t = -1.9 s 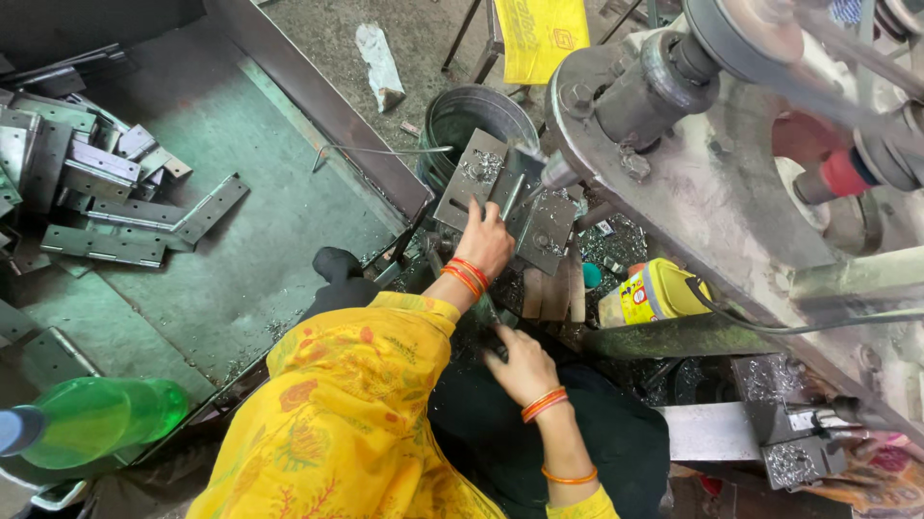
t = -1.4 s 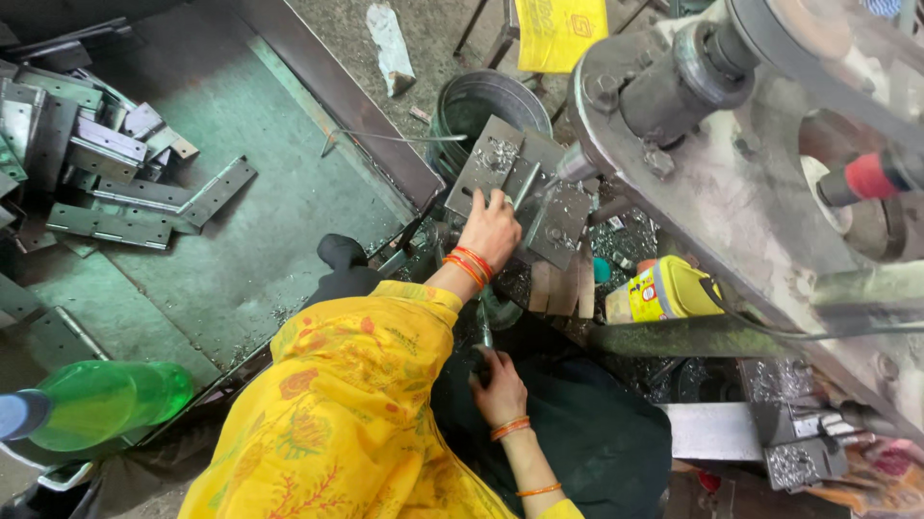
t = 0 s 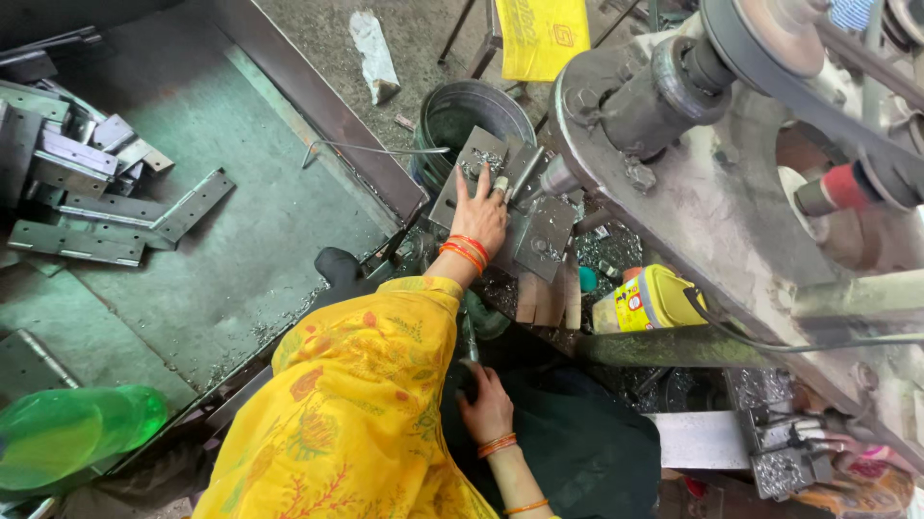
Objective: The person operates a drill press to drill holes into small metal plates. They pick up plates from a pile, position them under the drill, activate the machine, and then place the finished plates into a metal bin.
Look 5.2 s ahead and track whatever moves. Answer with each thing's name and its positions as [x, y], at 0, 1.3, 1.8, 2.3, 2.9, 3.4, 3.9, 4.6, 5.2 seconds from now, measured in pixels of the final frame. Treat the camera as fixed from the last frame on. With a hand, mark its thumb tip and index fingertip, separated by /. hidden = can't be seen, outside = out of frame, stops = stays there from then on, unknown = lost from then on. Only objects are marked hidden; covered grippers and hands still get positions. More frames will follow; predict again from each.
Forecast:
metal feed lever with black grip: [471, 343] [483, 327] [483, 327] [480, 313] [479, 317] [479, 322] [467, 339] [466, 336] [482, 298]
steel hinge plate: [524, 177] [506, 271] [496, 237] [501, 214] [503, 198] [508, 193] [513, 184] [518, 172] [334, 179]
left hand: [505, 212]/[503, 192] [488, 268]/[491, 253] [480, 223]/[487, 187] [491, 263]/[490, 225] [494, 238]/[487, 221] [493, 227]/[489, 220] [502, 222]/[496, 219] [502, 214]/[500, 190] [351, 192]/[343, 172]
right hand: [459, 388]/[470, 356] [513, 323]/[529, 296] [513, 284]/[521, 254] [484, 353]/[498, 317] [485, 360]/[492, 328] [470, 377]/[492, 327] [457, 386]/[482, 331] [456, 383]/[478, 335] [496, 340]/[508, 312]

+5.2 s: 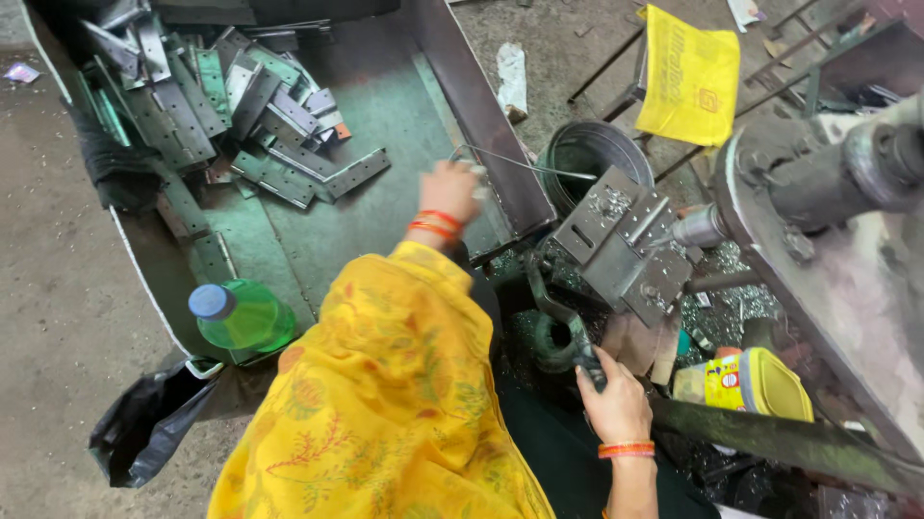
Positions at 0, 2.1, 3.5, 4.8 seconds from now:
left hand: [481, 195]/[479, 176] [195, 102]/[173, 92] [351, 142]/[323, 106] [264, 164]/[193, 161]

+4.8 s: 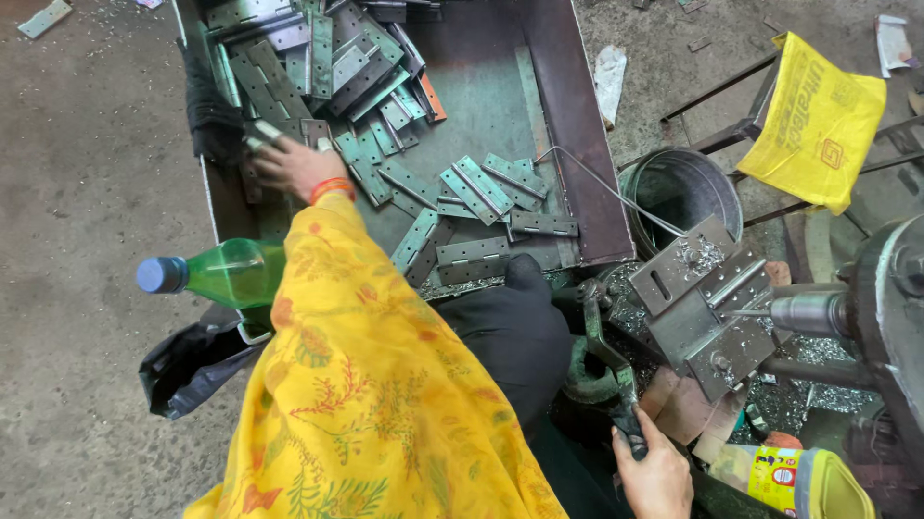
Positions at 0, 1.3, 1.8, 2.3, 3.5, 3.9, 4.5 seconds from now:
steel hinge plate: hidden hidden [352, 191] [354, 161] [352, 154] [362, 165] [663, 316]
left hand: [331, 136]/[264, 121] [338, 196]/[287, 182] [445, 181]/[401, 166] [391, 182]/[359, 155] [366, 183]/[342, 147] [367, 173]/[340, 148] [637, 286]/[667, 261]
right hand: [615, 430]/[643, 409] [614, 427]/[641, 406] [609, 423]/[635, 402] [604, 421]/[628, 398] [613, 422]/[635, 397] [611, 423]/[631, 397] [599, 425]/[624, 395]

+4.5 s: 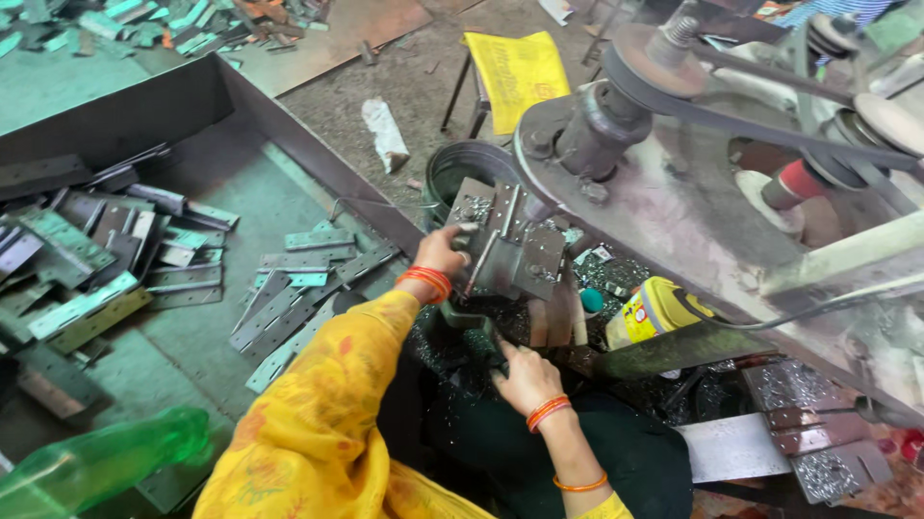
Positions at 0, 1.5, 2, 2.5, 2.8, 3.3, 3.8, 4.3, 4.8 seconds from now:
metal feed lever with black grip: [485, 326] [482, 346] [484, 339] [481, 358] [486, 346] [477, 363] [486, 332] [496, 343] [493, 334]
steel hinge plate: [488, 264] [498, 233] [503, 228] [505, 219] [506, 218] [507, 213] [494, 252] [505, 279] [515, 268]
left hand: [461, 255]/[467, 225] [497, 274]/[485, 261] [493, 264]/[489, 263] [499, 264]/[494, 251] [501, 259]/[494, 242] [500, 256]/[494, 236] [482, 300]/[475, 283] [481, 287]/[489, 269] [486, 257]/[491, 243]
right hand: [494, 373]/[499, 338] [488, 405]/[500, 358] [490, 395]/[502, 354] [479, 413]/[496, 362] [491, 393]/[501, 353] [477, 421]/[492, 367] [488, 383]/[502, 342] [501, 364]/[519, 341] [535, 305]/[552, 287]

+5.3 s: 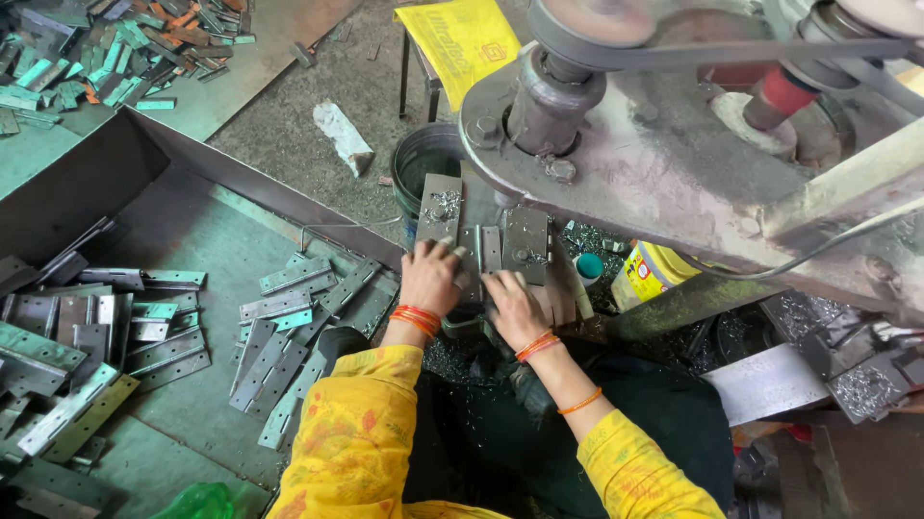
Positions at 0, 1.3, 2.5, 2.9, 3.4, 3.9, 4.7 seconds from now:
metal feed lever with black grip: [495, 340] [481, 336] [484, 351] [482, 358] [484, 339] [484, 360] [563, 331]
steel hinge plate: [484, 255] [468, 234] [458, 228] [460, 219] [454, 209] [454, 210] [410, 353]
left hand: [463, 278]/[460, 247] [472, 270]/[461, 249] [468, 256]/[463, 253] [473, 248]/[469, 240] [477, 252]/[464, 233] [477, 247]/[465, 227] [353, 351]/[338, 321]
right hand: [495, 308]/[483, 276] [495, 394]/[495, 349] [494, 404]/[490, 369] [494, 412]/[493, 374] [499, 386]/[498, 353] [495, 414]/[491, 382] outside

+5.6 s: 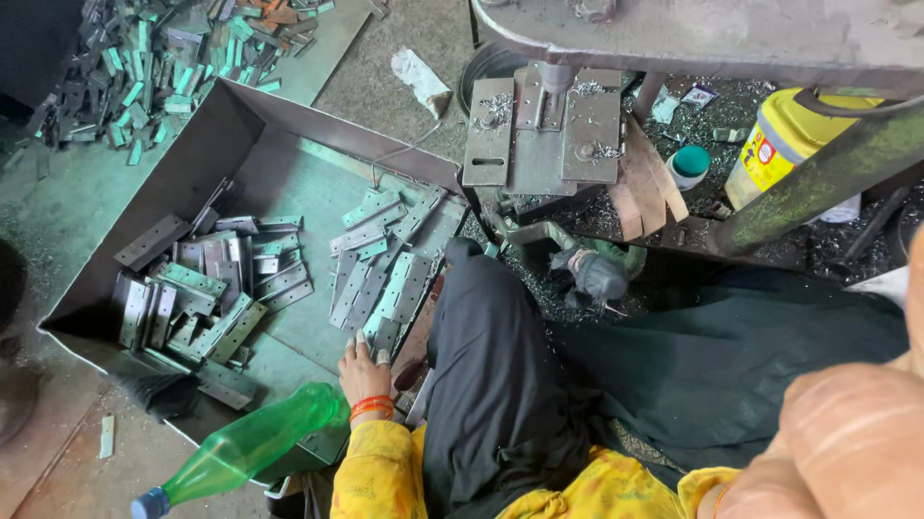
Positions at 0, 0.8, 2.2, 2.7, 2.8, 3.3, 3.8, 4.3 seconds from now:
metal feed lever with black grip: [556, 236] [556, 236] [549, 255] [547, 273] [551, 288] [549, 261] [544, 262] [549, 279]
steel hinge plate: [378, 337] [338, 339] [517, 174] [519, 161] [517, 161] [514, 150] [512, 153] [511, 144]
left hand: [382, 355]/[358, 333] [351, 345]/[314, 327] [522, 239]/[524, 211] [516, 221]/[527, 194] [517, 220]/[524, 194] [511, 197]/[507, 190] [511, 197]/[506, 188] [511, 194]/[508, 177]
right hand: [851, 510]/[803, 411] [767, 349]/[723, 289] [560, 310]/[553, 268] [568, 342]/[569, 284] [575, 364]/[570, 300] [568, 323]/[567, 268] [571, 330]/[567, 269] [586, 365]/[576, 303]

